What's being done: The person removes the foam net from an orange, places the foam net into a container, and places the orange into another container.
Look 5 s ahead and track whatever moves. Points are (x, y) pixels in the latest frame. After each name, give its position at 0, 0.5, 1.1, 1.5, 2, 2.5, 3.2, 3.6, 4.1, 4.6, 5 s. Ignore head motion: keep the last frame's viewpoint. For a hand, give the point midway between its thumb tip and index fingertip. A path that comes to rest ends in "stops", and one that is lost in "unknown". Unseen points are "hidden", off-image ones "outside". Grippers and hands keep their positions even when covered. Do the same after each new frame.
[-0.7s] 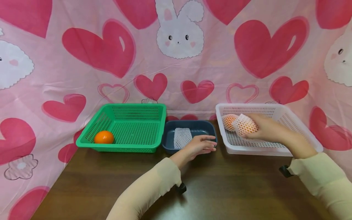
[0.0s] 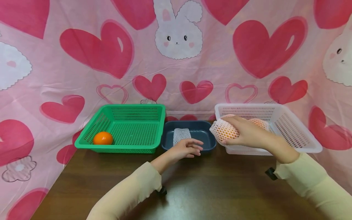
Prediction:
orange: (225, 132) (209, 142) (193, 158) (188, 163) (188, 168) (191, 170) (190, 172) (189, 170) (188, 169) stops
white foam net: (224, 131) (207, 141) (192, 157) (187, 162) (187, 167) (190, 168) (190, 169) (188, 168) (187, 166) stops
left hand: (202, 149) (194, 157) (185, 164) (183, 165) (181, 167) (185, 165) (184, 164) (183, 162) (184, 162) (183, 162) (180, 161)
right hand: (222, 133) (205, 142) (189, 159) (184, 163) (184, 169) (187, 165) (188, 165) (188, 161) stops

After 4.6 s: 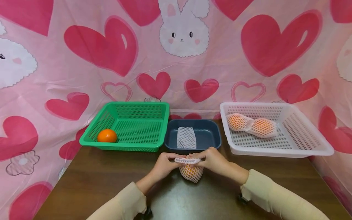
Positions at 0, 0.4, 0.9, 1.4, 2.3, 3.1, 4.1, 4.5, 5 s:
orange: (191, 170) (189, 169) (189, 170) (190, 171) (184, 170) (181, 170) stops
white foam net: (190, 168) (188, 167) (189, 166) (188, 168) (184, 165) (181, 165) (181, 155) (181, 148) (188, 136)
left hand: (186, 162) (184, 161) (187, 164) (185, 165) (183, 163) (179, 160) (182, 160) (186, 167) (186, 167)
right hand: (190, 163) (190, 160) (187, 164) (187, 166) (188, 166) (185, 162) (185, 155) (185, 149) (192, 136)

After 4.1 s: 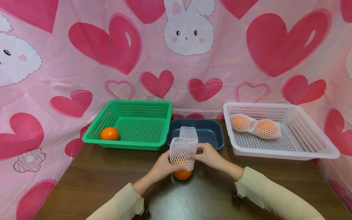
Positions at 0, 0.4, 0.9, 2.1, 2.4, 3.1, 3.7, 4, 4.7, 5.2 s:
orange: (182, 169) (181, 172) (181, 169) (181, 169) (181, 169) (181, 169) (179, 170) (177, 168) (173, 162) (166, 151)
white foam net: (183, 155) (183, 147) (190, 135) (196, 134) (197, 134) (196, 136) (197, 135) (197, 135) (197, 137) (198, 133)
left hand: (184, 159) (188, 166) (188, 167) (188, 167) (188, 167) (188, 167) (186, 167) (184, 165) (180, 158) (173, 147)
right hand: (187, 155) (188, 149) (194, 136) (202, 132) (205, 128) (201, 139) (202, 138) (200, 137) (191, 130) (178, 130)

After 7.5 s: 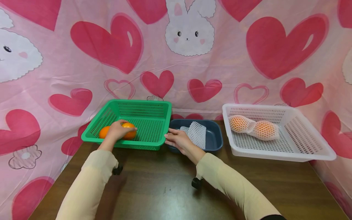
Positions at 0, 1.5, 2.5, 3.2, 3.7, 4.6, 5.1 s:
left hand: (130, 126) (129, 129) (129, 128) (132, 121) (143, 119) (173, 128) (186, 131)
right hand: (166, 133) (166, 132) (167, 132) (172, 129) (181, 130) (214, 132) (232, 130)

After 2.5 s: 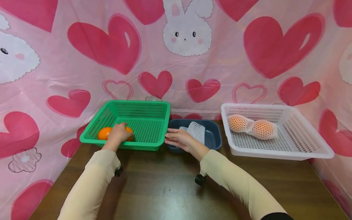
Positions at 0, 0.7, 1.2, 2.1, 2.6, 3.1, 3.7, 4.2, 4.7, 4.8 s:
left hand: (128, 129) (130, 121) (141, 120) (172, 129) (185, 131) (198, 134) (213, 136) (225, 137) (230, 135) (231, 135)
right hand: (166, 133) (171, 129) (180, 130) (213, 132) (231, 129) (251, 130) (259, 127) (261, 127) (258, 129) (259, 130)

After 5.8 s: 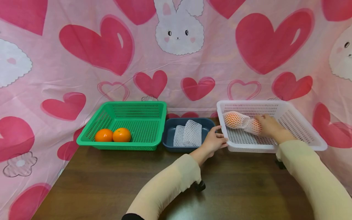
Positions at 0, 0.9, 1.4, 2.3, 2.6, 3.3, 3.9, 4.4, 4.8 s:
orange in white foam net: (255, 126) (257, 132) (256, 132) (245, 126) (236, 125) (216, 128) (203, 141) (196, 151) (193, 158)
left hand: (226, 133) (226, 134) (225, 135) (224, 133) (219, 130) (206, 136) (198, 149) (192, 157) (186, 163)
right hand: (258, 126) (261, 133) (259, 134) (245, 128) (236, 127) (216, 130) (202, 143) (194, 153) (190, 160)

